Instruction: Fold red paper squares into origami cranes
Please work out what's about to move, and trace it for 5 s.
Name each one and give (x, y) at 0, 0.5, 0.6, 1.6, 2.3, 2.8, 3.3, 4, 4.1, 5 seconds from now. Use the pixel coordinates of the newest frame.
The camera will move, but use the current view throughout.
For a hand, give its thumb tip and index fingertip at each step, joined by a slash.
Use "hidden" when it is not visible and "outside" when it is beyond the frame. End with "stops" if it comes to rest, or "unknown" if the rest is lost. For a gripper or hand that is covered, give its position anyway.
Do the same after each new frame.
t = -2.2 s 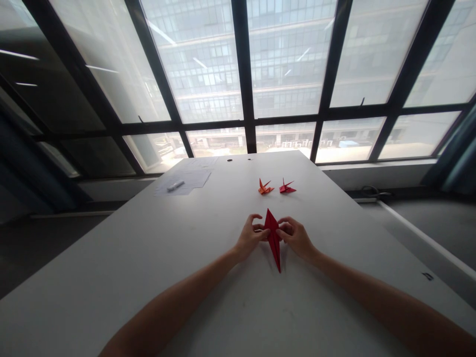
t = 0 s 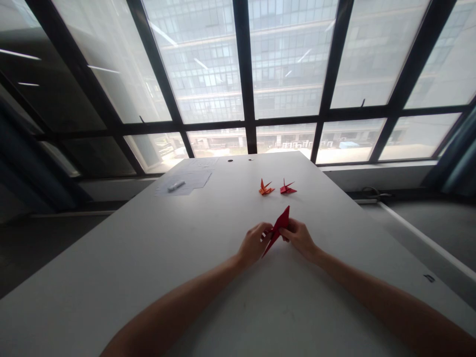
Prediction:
red folded origami paper: (280, 227) (280, 227) (280, 227) (278, 231) (277, 232) (276, 232) (275, 238) (277, 243) stops
left hand: (271, 234)/(276, 230) (271, 236)/(278, 233) (271, 235)/(278, 233) (270, 230)/(262, 216) (277, 234)/(275, 231) (270, 225)/(272, 224) (271, 228)/(270, 225) (275, 232)/(275, 233) stops
right hand: (279, 228)/(280, 228) (279, 229)/(279, 229) (279, 229)/(279, 230) (277, 236)/(274, 234) (275, 236)/(273, 235) (276, 236)/(271, 233) (275, 244)/(271, 244) (276, 239)/(275, 245) stops

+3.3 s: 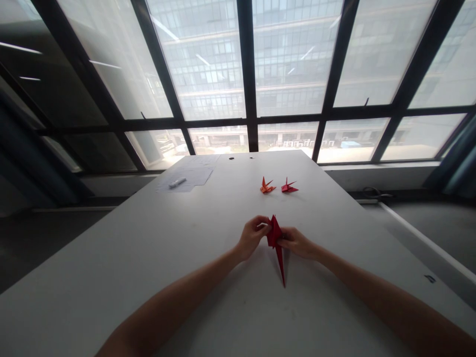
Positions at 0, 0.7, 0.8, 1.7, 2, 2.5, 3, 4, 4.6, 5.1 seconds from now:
left hand: (271, 226)/(270, 223) (275, 230)/(276, 231) (276, 230)/(275, 231) (277, 230)/(275, 232) (276, 230)/(274, 229) (275, 230)/(275, 229) (274, 228)/(273, 230) (276, 231)/(276, 231) (279, 235)/(277, 234) (275, 230)/(273, 222)
right hand: (275, 242)/(271, 242) (277, 237)/(275, 243) (276, 237)/(275, 244) (274, 237)/(272, 243) (274, 237)/(274, 243) (274, 238)/(273, 243) (273, 239)/(274, 246) (275, 235)/(274, 239) (278, 230)/(275, 235) (275, 234)/(273, 232)

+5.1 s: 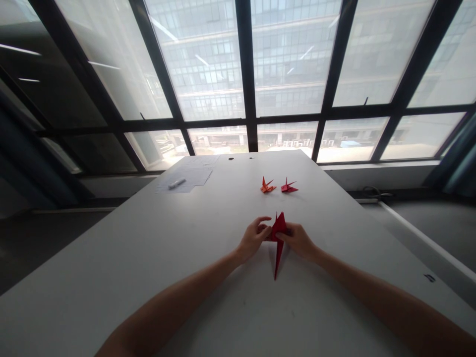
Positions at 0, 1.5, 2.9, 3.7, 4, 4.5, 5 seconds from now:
red folded origami paper: (279, 232) (277, 230) (268, 222) (270, 224) (270, 224) (271, 224) (273, 227)
left hand: (276, 230)/(273, 222) (279, 233)/(278, 236) (271, 226)/(274, 225) (269, 225)/(274, 225) (270, 225)/(274, 225) (273, 228)/(276, 227) (276, 232)/(278, 233)
right hand: (275, 234)/(273, 232) (282, 221)/(280, 221) (278, 233)/(275, 225) (279, 238)/(273, 231) (280, 238)/(273, 230) (280, 230)/(278, 230) (278, 231)/(279, 233)

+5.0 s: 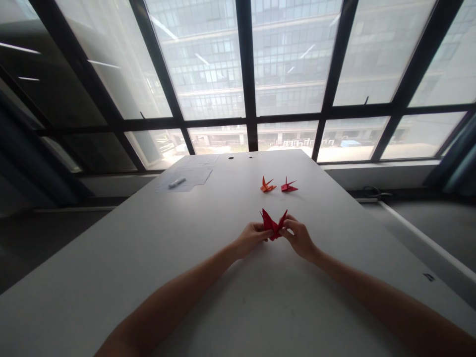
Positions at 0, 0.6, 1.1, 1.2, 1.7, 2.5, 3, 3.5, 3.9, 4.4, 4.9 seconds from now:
red folded origami paper: (272, 226) (271, 226) (269, 224) (269, 224) (269, 225) (274, 233) (275, 235) (276, 230) (276, 231) (276, 228) (273, 233)
left hand: (275, 232)/(278, 232) (275, 231)/(277, 232) (276, 236)/(275, 228) (276, 237)/(275, 231) (277, 238)/(276, 237) (279, 237)/(278, 243) (278, 237)/(277, 245) (277, 231)/(278, 235) (276, 232)/(276, 237) (270, 223)/(273, 229) (271, 227)/(268, 226)

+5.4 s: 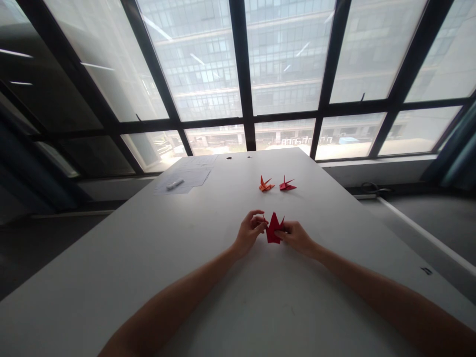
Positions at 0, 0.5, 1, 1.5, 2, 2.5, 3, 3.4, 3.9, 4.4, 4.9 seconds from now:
left hand: (268, 224)/(265, 216) (265, 224)/(265, 220) (269, 226)/(265, 223) (268, 228)/(268, 228) (270, 227)/(267, 227) (269, 227)/(269, 227) (271, 228)/(269, 228) (270, 229)/(267, 229) (269, 226)/(268, 222) (271, 228)/(270, 227) (271, 227)/(271, 228)

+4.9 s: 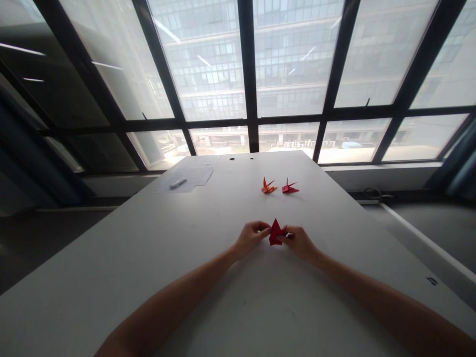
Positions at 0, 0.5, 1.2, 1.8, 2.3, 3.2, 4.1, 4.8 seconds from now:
left hand: (273, 229)/(272, 230) (272, 233)/(273, 233) (275, 233)/(273, 235) (275, 233)/(272, 237) (273, 230)/(272, 230) (274, 233)/(267, 218) (274, 230)/(271, 227) (275, 234)/(274, 228)
right hand: (276, 236)/(276, 237) (276, 237)/(276, 239) (275, 238)/(274, 239) (278, 237)/(277, 240) (284, 225)/(283, 218) (279, 231)/(283, 221) (280, 229)/(280, 226) (280, 232)/(277, 228)

